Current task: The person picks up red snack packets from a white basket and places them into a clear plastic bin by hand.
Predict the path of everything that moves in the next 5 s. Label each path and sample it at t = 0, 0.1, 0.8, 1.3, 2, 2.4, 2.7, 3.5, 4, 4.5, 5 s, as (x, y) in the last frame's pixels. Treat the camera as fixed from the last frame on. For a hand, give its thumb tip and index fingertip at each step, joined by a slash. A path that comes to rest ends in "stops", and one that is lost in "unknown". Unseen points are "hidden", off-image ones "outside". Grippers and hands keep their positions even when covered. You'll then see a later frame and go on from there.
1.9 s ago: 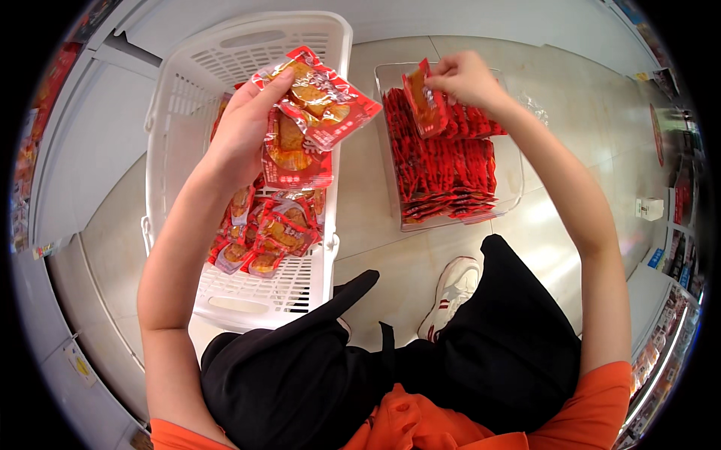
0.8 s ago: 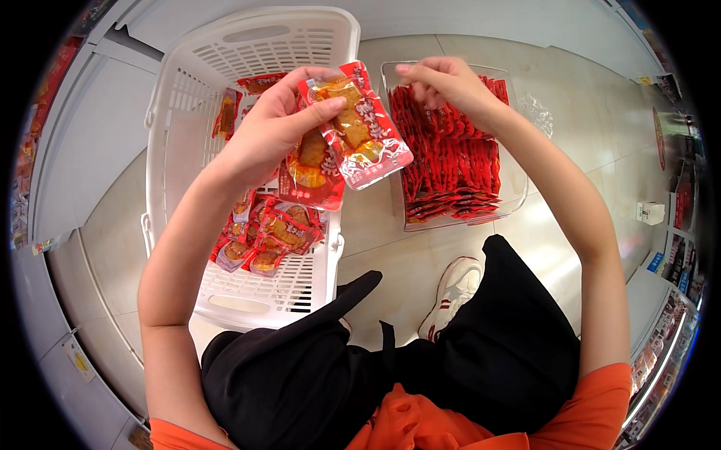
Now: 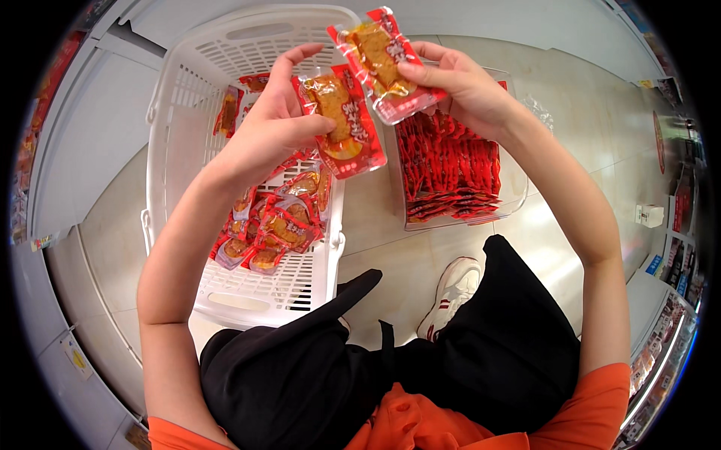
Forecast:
red snack packet: (384, 64) (392, 62) (393, 115) (428, 97) (415, 93) (409, 96) (414, 103) (414, 103) hidden hidden hidden
red snack packet: (339, 120) (338, 115) (369, 130) (430, 114) hidden hidden hidden hidden hidden hidden hidden
bunch of red snack packets: hidden hidden hidden hidden hidden hidden hidden (259, 127) (243, 101) (224, 133) (223, 140)
left hand: (329, 118)/(321, 53) (328, 118)/(313, 49) (375, 104)/(351, 44) (321, 83)/(305, 31) (304, 88)/(299, 52) (297, 217)/(287, 176) (285, 254)/(281, 225) (251, 109)/(250, 99) (217, 87)/(231, 79) (197, 149)/(205, 136) (247, 184)/(230, 113)
right hand: (400, 66)/(389, 64) (411, 52)/(395, 58) (379, 94)/(368, 69) (435, 84)/(435, 61) (421, 96)/(419, 65) (421, 102)/(417, 71) (419, 107)/(414, 77) (428, 86)/(434, 60) (286, 148)/(306, 102) (266, 146)/(269, 122) (255, 148)/(239, 126)

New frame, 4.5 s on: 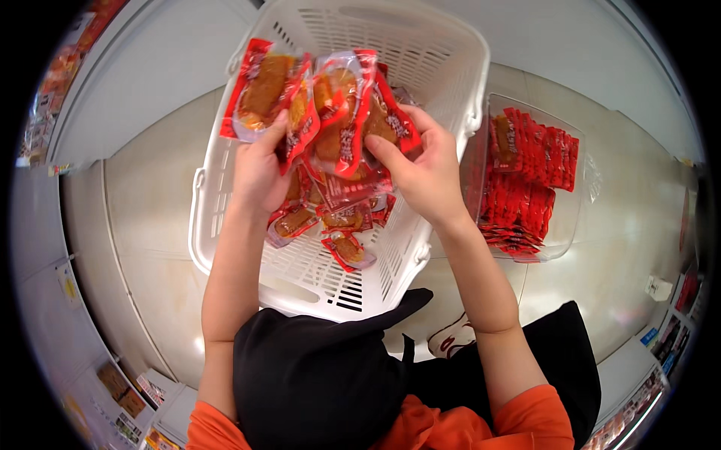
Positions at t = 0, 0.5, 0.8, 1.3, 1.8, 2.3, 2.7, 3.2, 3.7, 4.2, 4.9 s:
bunch of red snack packets: (319, 110) (330, 122) (303, 132) (300, 133) (288, 111) (293, 135) (312, 116) (327, 131) (349, 178) (518, 134) (502, 125)
red snack packet: hidden hidden hidden (430, 94) (339, 138) (402, 99) (399, 102) (398, 113) (350, 178) (509, 132) (496, 124)
left hand: (281, 118)/(289, 105) (353, 180)/(341, 94) (307, 130)/(338, 116) (320, 129)/(350, 115) (312, 140)/(331, 116) (287, 133)/(327, 118) (327, 168)/(332, 116) (342, 171)/(337, 124) (335, 227)/(346, 160) (319, 142)/(330, 123) (349, 181)/(349, 159)
right hand: (371, 142)/(375, 115) (362, 141)/(355, 114) (331, 190)/(334, 124) (408, 113)/(434, 89) (355, 152)/(357, 111) (412, 110)/(421, 90) (415, 110)/(419, 85) (415, 131)/(414, 103) (383, 186)/(386, 164) (521, 134)/(528, 105) (498, 132)/(522, 122)

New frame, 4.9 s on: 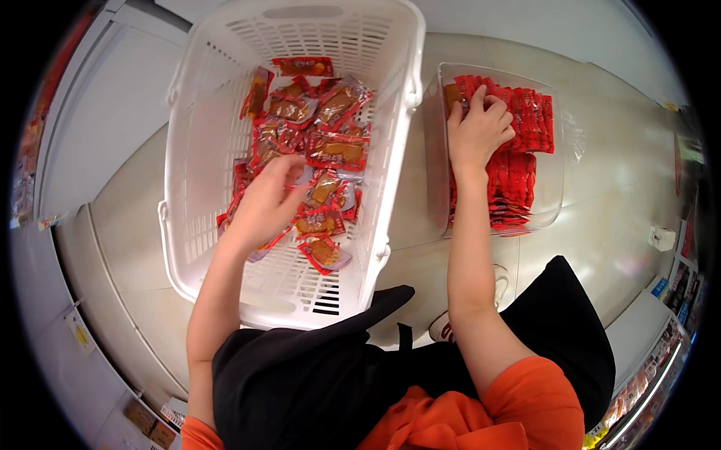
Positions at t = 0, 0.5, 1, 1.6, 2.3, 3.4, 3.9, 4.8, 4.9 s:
bunch of red snack packets: (460, 97) (456, 106) (455, 114) (455, 114) hidden hidden hidden hidden hidden
red snack packet: (319, 223) (325, 226) (332, 212) (302, 197) (456, 106) (451, 112) hidden hidden hidden
red snack packet: (338, 150) (338, 150) (338, 150) (338, 150) (338, 150) (338, 150) (336, 136) (342, 241) (335, 246)
left hand: (306, 186)/(303, 164) (317, 231)/(306, 192) (320, 224)/(318, 209) (289, 204)/(296, 182) (310, 219)/(294, 173) (309, 158)/(320, 167) (329, 150)/(334, 155) (333, 241)/(328, 238) (334, 210)/(320, 214)
right hand: (460, 105)/(483, 90) (469, 96)/(496, 80) (472, 91)/(488, 72) (330, 188)/(322, 161) (468, 104)/(473, 107) (373, 426)/(382, 413) (346, 214)/(348, 199) (375, 210)/(362, 178) (386, 229)/(380, 205)

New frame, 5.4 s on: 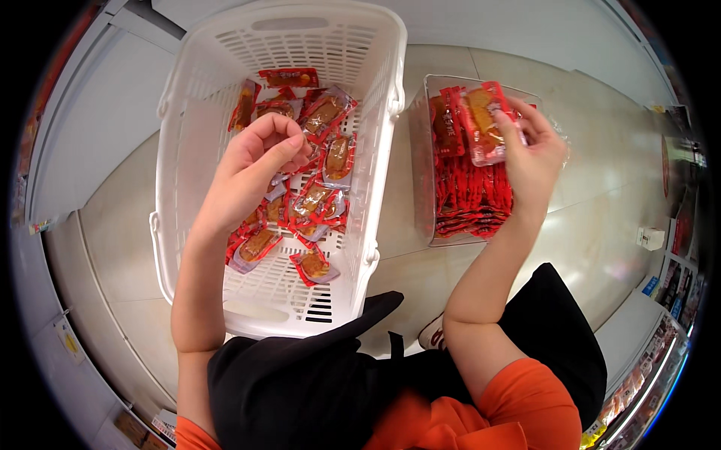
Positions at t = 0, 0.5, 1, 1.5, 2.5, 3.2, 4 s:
red snack packet: (487, 120) (443, 120) (442, 119) hidden hidden hidden hidden
red snack packet: hidden hidden hidden hidden (327, 202) (321, 158) (411, 134)
red snack packet: hidden hidden hidden hidden hidden (325, 80) (334, 114)
left hand: (297, 136)/(301, 142) (300, 144)/(302, 145) (305, 176)/(298, 170) (331, 217)/(310, 172) (316, 226)/(308, 187) (291, 126)/(343, 127) (315, 132)/(345, 122)
right hand: (501, 113)/(505, 101) (436, 131)/(444, 136) (441, 122)/(444, 127) (444, 114)/(449, 117) (447, 114)/(456, 106) (337, 169)/(362, 137) (407, 153)/(434, 75)

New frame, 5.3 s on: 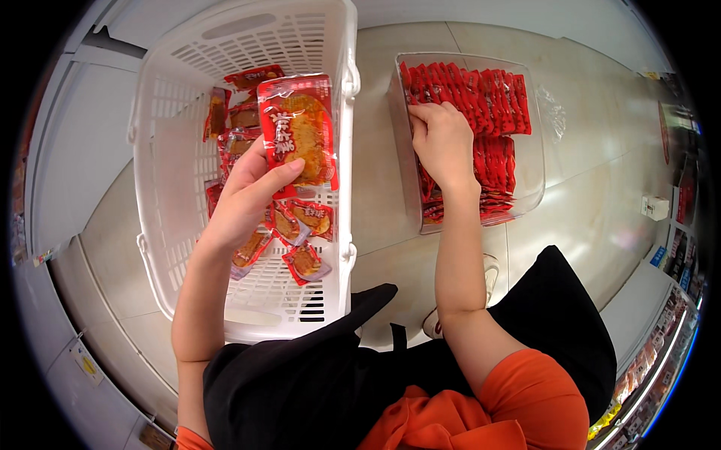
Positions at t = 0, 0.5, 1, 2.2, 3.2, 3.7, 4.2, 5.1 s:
red snack packet: (299, 133) (324, 145) (427, 130) (426, 100) hidden hidden hidden hidden
left hand: (296, 161)/(304, 128) (314, 188)/(326, 152) (314, 191)/(326, 165) (301, 168)/(308, 157) (290, 192)/(281, 166) (280, 185)/(271, 153) (260, 178)/(270, 136) (245, 171)/(236, 137)
right hand: (417, 116)/(413, 111) (416, 102)/(420, 86) (455, 140)/(453, 127) (438, 92)/(437, 89) (471, 85)/(476, 71) (474, 75)/(486, 65) outside (326, 181)/(335, 177)

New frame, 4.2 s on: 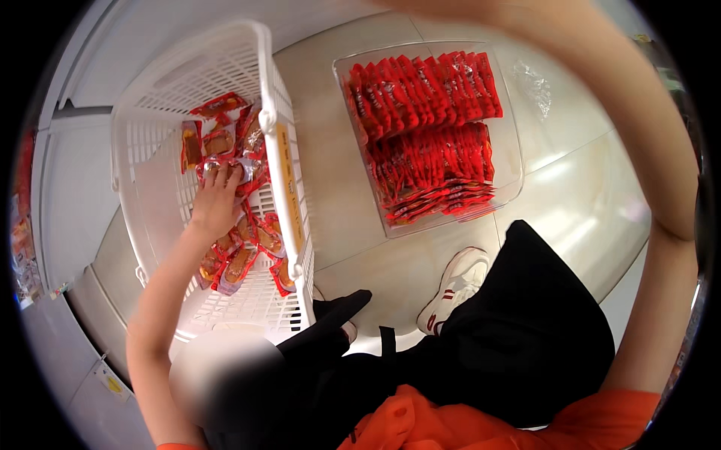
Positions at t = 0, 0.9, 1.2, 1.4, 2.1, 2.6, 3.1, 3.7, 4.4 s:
red snack packet: hidden hidden hidden (213, 230) (443, 77) (452, 121) (445, 133) (458, 145) (449, 135)
pair of red snack packets: hidden (216, 186) (213, 197) (177, 233) (348, 135) (398, 185) (371, 200) (404, 172) (402, 168)
left hand: (234, 208)/(234, 168) (221, 203)/(206, 174) (212, 213)/(200, 185) (211, 231)/(185, 199) (444, 109)/(390, 58) (450, 176)/(402, 130) (398, 195)/(386, 172) (428, 184)/(422, 163) (426, 176)/(421, 159)
right hand: outside (269, 213)/(274, 209) (283, 212)/(284, 206) (299, 223)/(271, 219) (487, 89)/(459, 32) (463, 170)/(446, 121) (460, 134)/(456, 124) (470, 147)/(464, 143) (461, 152)/(456, 150)

